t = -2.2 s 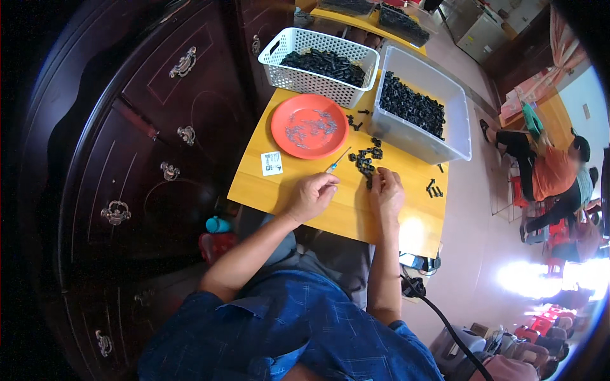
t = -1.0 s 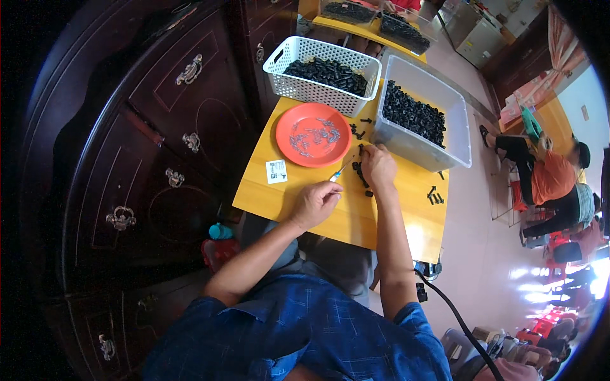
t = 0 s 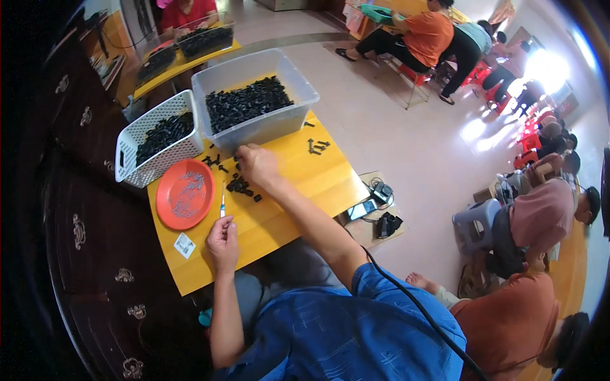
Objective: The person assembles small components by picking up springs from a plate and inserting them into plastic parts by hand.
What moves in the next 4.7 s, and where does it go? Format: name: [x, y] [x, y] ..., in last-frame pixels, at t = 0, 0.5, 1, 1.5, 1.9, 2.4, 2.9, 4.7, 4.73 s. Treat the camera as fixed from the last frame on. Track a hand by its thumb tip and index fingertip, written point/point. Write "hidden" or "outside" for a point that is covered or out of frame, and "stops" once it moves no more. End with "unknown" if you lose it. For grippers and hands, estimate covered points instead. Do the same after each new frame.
pinch of small metal springs: hidden hidden hidden hidden hidden hidden [190, 190] [265, 153] [265, 153]
right hand: [243, 159]/[242, 157] [192, 186]/[189, 182] [193, 183]/[192, 174] [192, 204]/[189, 177] [192, 206]/[187, 177] [194, 185]/[193, 180] [197, 192]/[191, 179] [270, 154]/[271, 149] [270, 154]/[270, 148]

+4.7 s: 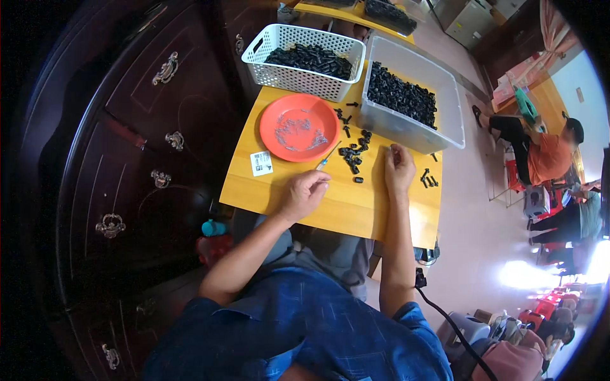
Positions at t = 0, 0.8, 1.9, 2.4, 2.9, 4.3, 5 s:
black plastic sleeve: [358, 180] [358, 180] [358, 180] [358, 180] [358, 177] [335, 190] [329, 184]
right hand: [389, 152]/[392, 148] [405, 160]/[411, 150] [335, 194]/[343, 176] [364, 187]/[367, 180] [363, 179]/[364, 175] [336, 196]/[339, 189] [348, 181]/[351, 173]

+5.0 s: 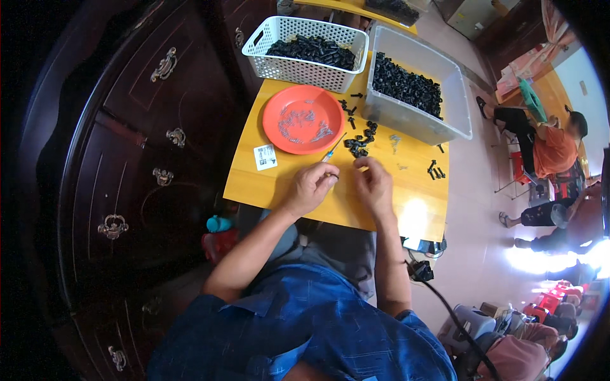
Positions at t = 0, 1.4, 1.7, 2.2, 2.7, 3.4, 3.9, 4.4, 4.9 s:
black plastic plunger: hidden hidden [359, 158] [344, 169] [341, 172] [334, 174] stops
right hand: [354, 173]/[357, 165] [373, 154]/[374, 149] [360, 164]/[358, 160] [348, 171]/[345, 166] [343, 173]/[343, 171] [337, 175]/[339, 174] [338, 178]/[340, 179] [340, 173]/[337, 175] [344, 170]/[334, 173]

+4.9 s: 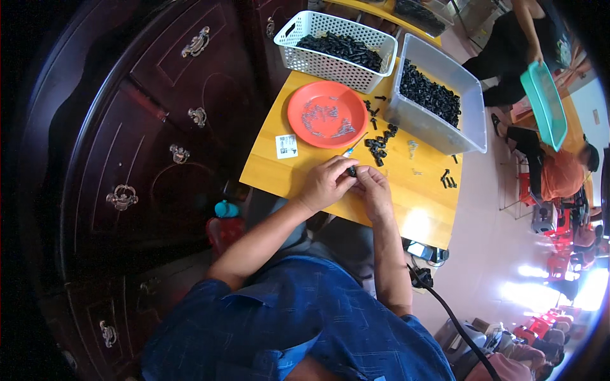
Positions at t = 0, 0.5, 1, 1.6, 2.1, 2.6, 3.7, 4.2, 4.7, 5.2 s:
black plastic sleeve: hidden hidden hidden hidden hidden hidden [379, 163] [377, 161] [374, 167] [355, 184]
left hand: [353, 178]/[356, 160] [357, 180]/[357, 163] [353, 178]/[356, 163] [352, 178]/[355, 165] [350, 174]/[349, 160] [348, 172]/[349, 168] [347, 172]/[349, 166] [346, 172]/[347, 167] [348, 174]/[350, 167] [354, 188]/[355, 181]
right hand: [362, 168]/[352, 171] [366, 169]/[352, 171] [364, 170]/[350, 172] [360, 172]/[348, 175] [376, 106]/[372, 110] [357, 122]/[357, 117] [391, 151]/[392, 148] [379, 166]/[384, 163] [375, 172]/[380, 168] [361, 185]/[362, 185]

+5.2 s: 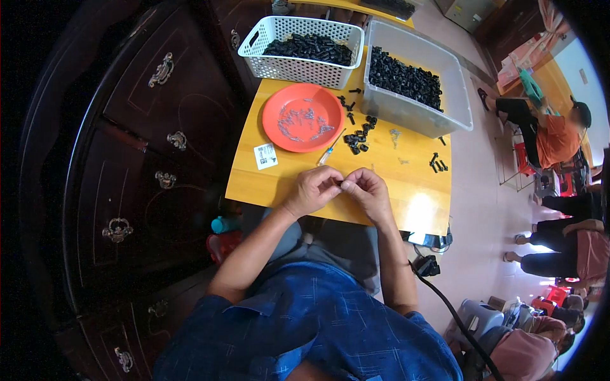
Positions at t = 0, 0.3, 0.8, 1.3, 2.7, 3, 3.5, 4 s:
black plastic sleeve: [339, 183] [334, 176] [333, 174] [332, 175] [331, 171] [333, 171] [336, 173] [337, 175]
left hand: [339, 187]/[339, 180] [333, 181]/[332, 175] stops
right hand: [346, 183]/[347, 183] [369, 171]/[374, 169] [375, 168]/[380, 165] [373, 162]/[377, 155] [360, 157]/[361, 155] [360, 158]/[363, 155] [347, 173]/[347, 170] [346, 176]/[347, 173]

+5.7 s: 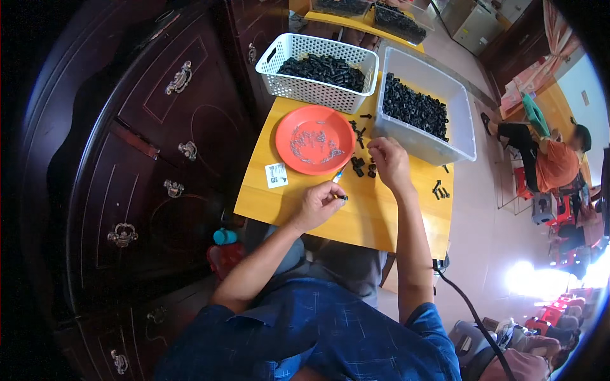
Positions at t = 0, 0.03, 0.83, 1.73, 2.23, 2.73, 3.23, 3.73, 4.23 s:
left hand: [342, 202]/[341, 198] [341, 202]/[341, 198] [336, 194]/[341, 188] [337, 196]/[343, 190] [337, 197]/[342, 192] [339, 198]/[342, 195] [341, 197]/[344, 181] [341, 200]/[342, 186] [344, 202]/[343, 191]
right hand: [371, 151]/[371, 148] [372, 152]/[372, 149] [352, 191]/[353, 189] [352, 195]/[352, 194] [348, 197]/[351, 197] [345, 198]/[349, 199] [346, 194]/[344, 194] [355, 190]/[343, 193] [356, 191]/[344, 197]

